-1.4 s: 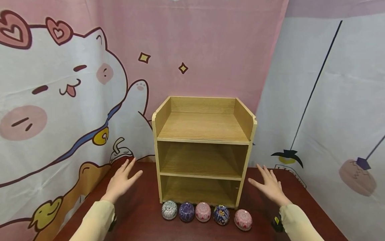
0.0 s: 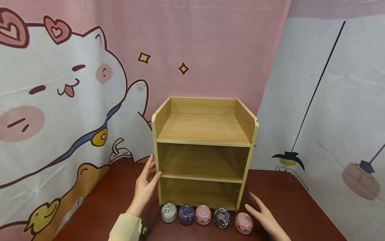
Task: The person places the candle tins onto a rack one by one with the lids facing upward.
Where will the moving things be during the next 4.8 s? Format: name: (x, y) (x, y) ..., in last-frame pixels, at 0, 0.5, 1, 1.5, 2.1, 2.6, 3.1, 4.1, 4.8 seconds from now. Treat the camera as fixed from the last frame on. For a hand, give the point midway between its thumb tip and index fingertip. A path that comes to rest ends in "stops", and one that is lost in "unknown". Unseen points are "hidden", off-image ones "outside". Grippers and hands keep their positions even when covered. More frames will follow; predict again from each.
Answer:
pink patterned candle tin: (244, 223) (244, 223) (244, 223) (244, 223) (244, 223) (244, 222) (243, 222) (243, 220) (240, 216)
right hand: (252, 199) (252, 207) (249, 214) (247, 220) (246, 221) (246, 221) (246, 221) (245, 219) (243, 215)

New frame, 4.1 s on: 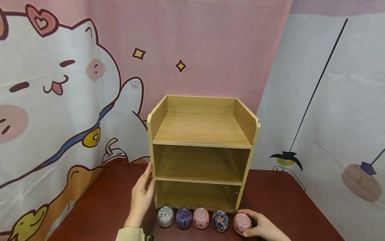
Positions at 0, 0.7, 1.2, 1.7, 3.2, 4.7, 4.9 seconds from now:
pink patterned candle tin: (242, 224) (239, 219) (240, 217) (239, 216) (235, 208) (230, 202) (229, 200)
right hand: (244, 222) (242, 218) (242, 216) (243, 216) (237, 208) (233, 200) (233, 199)

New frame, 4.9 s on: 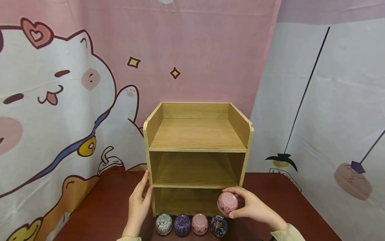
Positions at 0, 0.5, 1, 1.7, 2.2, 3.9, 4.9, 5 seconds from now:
pink patterned candle tin: (227, 204) (225, 202) (221, 200) (219, 194) (218, 190) (210, 186) stops
right hand: (231, 202) (228, 202) (224, 199) (222, 193) (221, 189) (214, 184) (211, 183) (211, 183)

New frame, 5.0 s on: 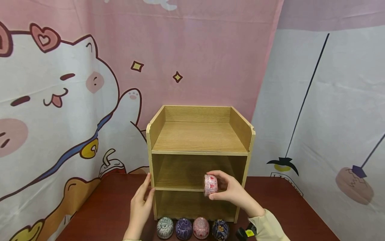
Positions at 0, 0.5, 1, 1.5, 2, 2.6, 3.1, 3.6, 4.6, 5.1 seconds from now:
pink patterned candle tin: (211, 185) (209, 184) (207, 180) (205, 179) (203, 178) (202, 176) stops
right hand: (212, 186) (212, 184) (209, 179) (208, 178) (206, 176) (206, 176) stops

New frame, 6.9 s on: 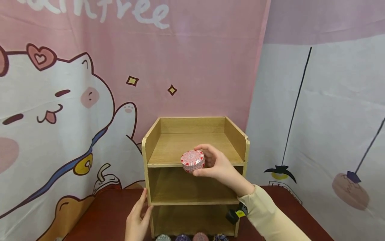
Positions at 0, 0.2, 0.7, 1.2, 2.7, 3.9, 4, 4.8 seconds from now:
pink patterned candle tin: (193, 161) (190, 158) (186, 150) (177, 145) (162, 149) (161, 149) (161, 150) (161, 152)
right hand: (197, 162) (195, 157) (189, 150) (180, 145) (166, 148) (165, 149) (165, 149) (164, 152)

